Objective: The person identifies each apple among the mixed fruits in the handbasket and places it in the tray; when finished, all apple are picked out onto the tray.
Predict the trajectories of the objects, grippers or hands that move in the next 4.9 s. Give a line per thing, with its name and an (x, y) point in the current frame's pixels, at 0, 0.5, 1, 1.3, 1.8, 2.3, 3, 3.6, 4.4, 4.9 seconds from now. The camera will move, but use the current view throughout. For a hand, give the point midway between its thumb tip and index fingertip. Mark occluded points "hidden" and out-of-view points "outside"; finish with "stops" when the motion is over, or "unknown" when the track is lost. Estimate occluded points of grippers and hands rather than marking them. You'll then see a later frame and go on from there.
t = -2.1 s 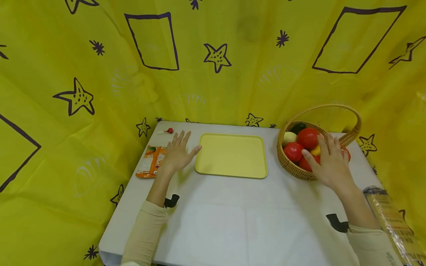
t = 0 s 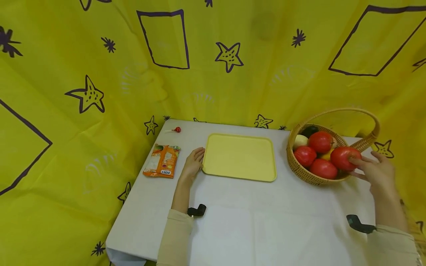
red apple: (345, 159) (345, 157) (334, 157) (326, 156) (300, 150) (280, 144) (260, 137) (244, 133) (226, 136) (222, 138)

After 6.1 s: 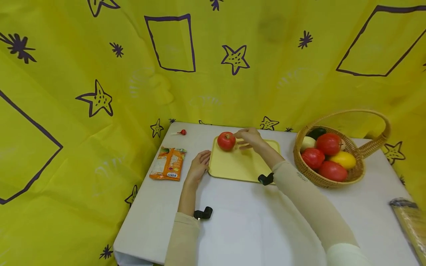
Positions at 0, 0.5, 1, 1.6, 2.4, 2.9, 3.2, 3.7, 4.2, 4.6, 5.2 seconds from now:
right hand: (239, 134) (255, 130) (284, 129) (327, 131) (354, 133) (345, 138) (344, 137) (342, 136) (341, 136) (346, 134) (346, 137)

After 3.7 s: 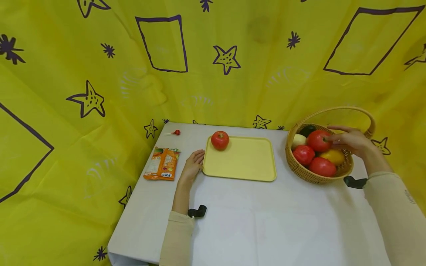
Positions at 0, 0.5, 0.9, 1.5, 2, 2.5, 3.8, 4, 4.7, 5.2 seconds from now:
red apple: (320, 141) (319, 140) (322, 137) (320, 140) (305, 140) (281, 138) (245, 139) (243, 140) (239, 142) (239, 143)
right hand: (330, 133) (329, 133) (333, 131) (333, 134) (318, 135) (290, 132) (252, 134) (250, 136) (248, 138) (252, 135)

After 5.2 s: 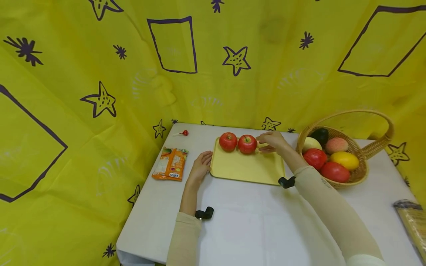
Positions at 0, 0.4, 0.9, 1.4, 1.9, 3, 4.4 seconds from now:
red apple: (315, 159) (315, 159) (315, 159) (315, 159) (315, 159) (315, 159) (322, 152)
right hand: (262, 137) (270, 132) (288, 131) (310, 134) (323, 138) (322, 149) (330, 146)

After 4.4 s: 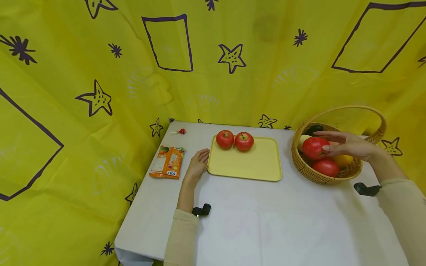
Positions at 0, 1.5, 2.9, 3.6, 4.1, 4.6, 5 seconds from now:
red apple: (316, 149) (303, 153) (269, 150) (252, 149) (241, 151) (231, 153) (226, 155)
right hand: (325, 142) (314, 143) (277, 137) (260, 139) (248, 142) (238, 144) (231, 147)

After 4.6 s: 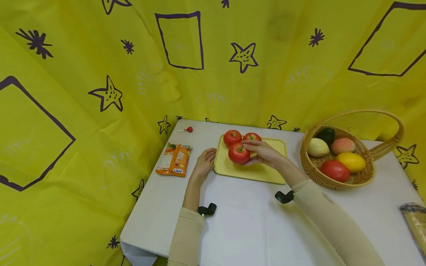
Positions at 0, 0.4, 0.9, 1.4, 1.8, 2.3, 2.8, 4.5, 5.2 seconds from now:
red apple: (239, 154) (234, 155) (230, 159) stops
right hand: (246, 145) (239, 148) (236, 150) (239, 151) (249, 150) (268, 145) (290, 142) (342, 161) (340, 158)

